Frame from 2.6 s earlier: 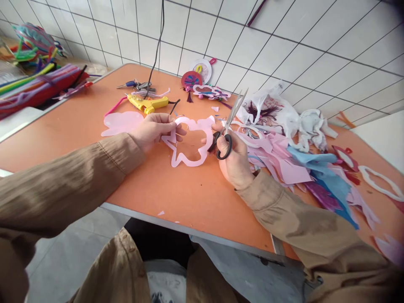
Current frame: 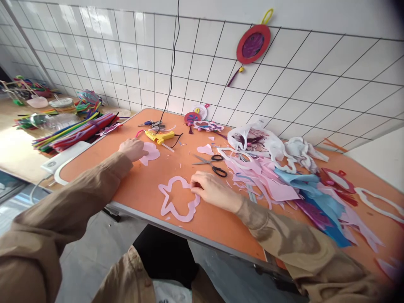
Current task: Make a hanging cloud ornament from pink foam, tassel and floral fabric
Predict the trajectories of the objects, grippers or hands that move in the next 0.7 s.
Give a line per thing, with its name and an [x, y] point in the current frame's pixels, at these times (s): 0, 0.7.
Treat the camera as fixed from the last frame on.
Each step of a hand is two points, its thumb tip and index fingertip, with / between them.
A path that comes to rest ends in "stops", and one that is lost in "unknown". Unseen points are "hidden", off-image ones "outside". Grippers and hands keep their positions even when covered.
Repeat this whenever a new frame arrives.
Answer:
pink foam cloud outline: [180, 199] [196, 200]
solid pink foam cloud: [147, 152] [175, 170]
left hand: [147, 153]/[142, 151] [177, 167]/[180, 164]
right hand: [194, 189]/[195, 190] [200, 181]/[200, 182]

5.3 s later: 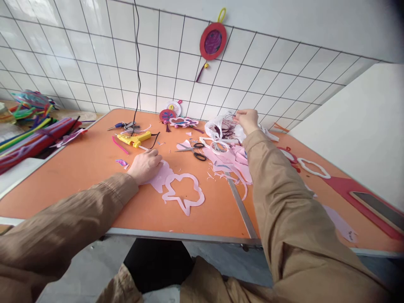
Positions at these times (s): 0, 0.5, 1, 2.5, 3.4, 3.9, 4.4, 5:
solid pink foam cloud: [158, 174] [133, 165] stops
dark purple tassel: hidden [178, 152] [172, 169] [181, 168] [175, 166] [175, 176] [180, 173] [187, 168]
left hand: [161, 161]/[156, 165] [176, 157]/[177, 163] [167, 153]/[174, 161] [176, 159]/[169, 165] [178, 164]/[171, 174] [182, 163]/[173, 174] [182, 169]/[175, 170] [178, 163]/[173, 170]

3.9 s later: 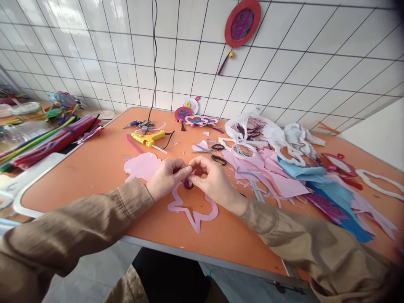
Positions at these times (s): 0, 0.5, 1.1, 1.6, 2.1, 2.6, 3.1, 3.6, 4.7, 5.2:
dark purple tassel: [189, 181] [195, 179] [204, 174] [206, 177] [206, 176] [206, 176] [207, 178] [205, 177] [197, 186] [201, 181]
small pink bell bead: hidden hidden [179, 179] [186, 166] [189, 171] [188, 168] [189, 171] [187, 172] [188, 171] [199, 168]
left hand: [198, 167]/[186, 179] [197, 174]/[188, 174] [193, 167]/[187, 174] [192, 177]/[194, 166] [196, 175]/[189, 159] [198, 178]/[188, 167] [201, 181]/[188, 170] [198, 182]/[185, 169] [194, 177]/[190, 170] [151, 149]/[150, 150]
right hand: [184, 175]/[189, 171] [195, 169]/[194, 170] [196, 169]/[199, 177] [194, 171]/[198, 178] [194, 170]/[196, 177] [193, 171]/[197, 177] [192, 171]/[196, 177] [191, 172]/[188, 174] [203, 160]/[207, 164] [204, 152]/[207, 155]

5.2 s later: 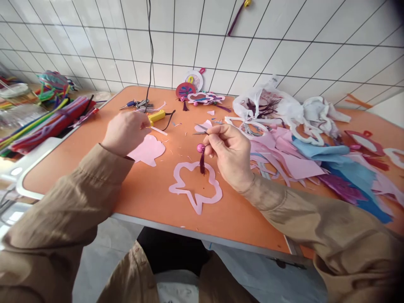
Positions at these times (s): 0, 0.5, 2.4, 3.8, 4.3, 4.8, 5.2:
solid pink foam cloud: [148, 149] hidden [183, 134] [177, 136] [167, 149] [160, 157] [159, 163]
dark purple tassel: [202, 162] [199, 160] [170, 146] [182, 149] [208, 158] [207, 155] [207, 155]
small pink bell bead: [201, 148] [198, 144] [189, 134] [195, 135] [215, 143] [212, 140] [211, 140]
right hand: [206, 130]/[209, 134] [205, 132]/[205, 128] [187, 114]/[190, 117] [192, 116]/[194, 116] [201, 135]/[201, 136] [204, 128]/[201, 129] [205, 126]/[202, 129]

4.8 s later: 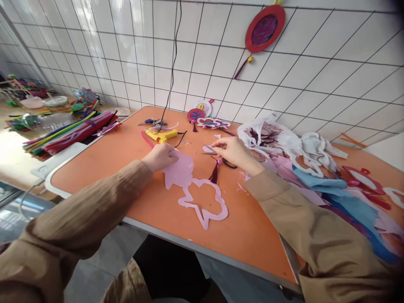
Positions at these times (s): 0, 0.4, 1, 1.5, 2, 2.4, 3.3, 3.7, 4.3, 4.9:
narrow hot-pink strip: [148, 140] [145, 136] [143, 133] [149, 120] [163, 118] [207, 138] [206, 141] [206, 143] [197, 150] [190, 153]
left hand: [179, 160]/[172, 156] [159, 144]/[154, 150] [141, 143]/[143, 135] [138, 128]/[145, 127] [145, 113]/[151, 111] [188, 156]/[190, 154] [184, 160]/[182, 161] [200, 162]/[188, 166] [190, 158]/[185, 161] [184, 152]/[182, 158]
right hand: [213, 148]/[210, 149] [213, 147]/[210, 149] [214, 145]/[211, 147] [198, 154]/[193, 155] [182, 143]/[179, 138] [202, 132]/[205, 139] [203, 138]/[205, 142] [192, 148]/[196, 150] [198, 146]/[192, 149] [192, 152]/[189, 158]

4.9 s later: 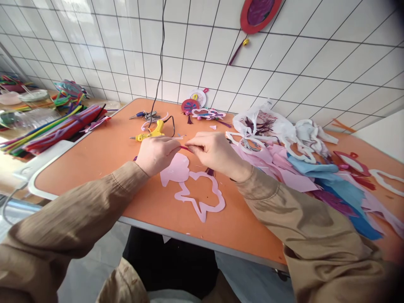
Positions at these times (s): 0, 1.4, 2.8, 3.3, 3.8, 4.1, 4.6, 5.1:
narrow hot-pink strip: [184, 146] [186, 156] [182, 153] [184, 159] [185, 156] [185, 155] [193, 151] [185, 153]
left hand: [179, 146]/[177, 152] [198, 159]/[190, 163] [187, 150]/[185, 157] [189, 157]/[191, 162] [190, 158]/[186, 161] [189, 157]/[187, 160] [190, 158]/[184, 159] [182, 159]/[184, 158]
right hand: [187, 146]/[184, 152] [185, 144]/[186, 153] [188, 141]/[187, 145] [185, 142]/[185, 147] [193, 134]/[189, 142] [197, 130]/[192, 139] [194, 136]/[190, 137] [186, 149]/[184, 154]

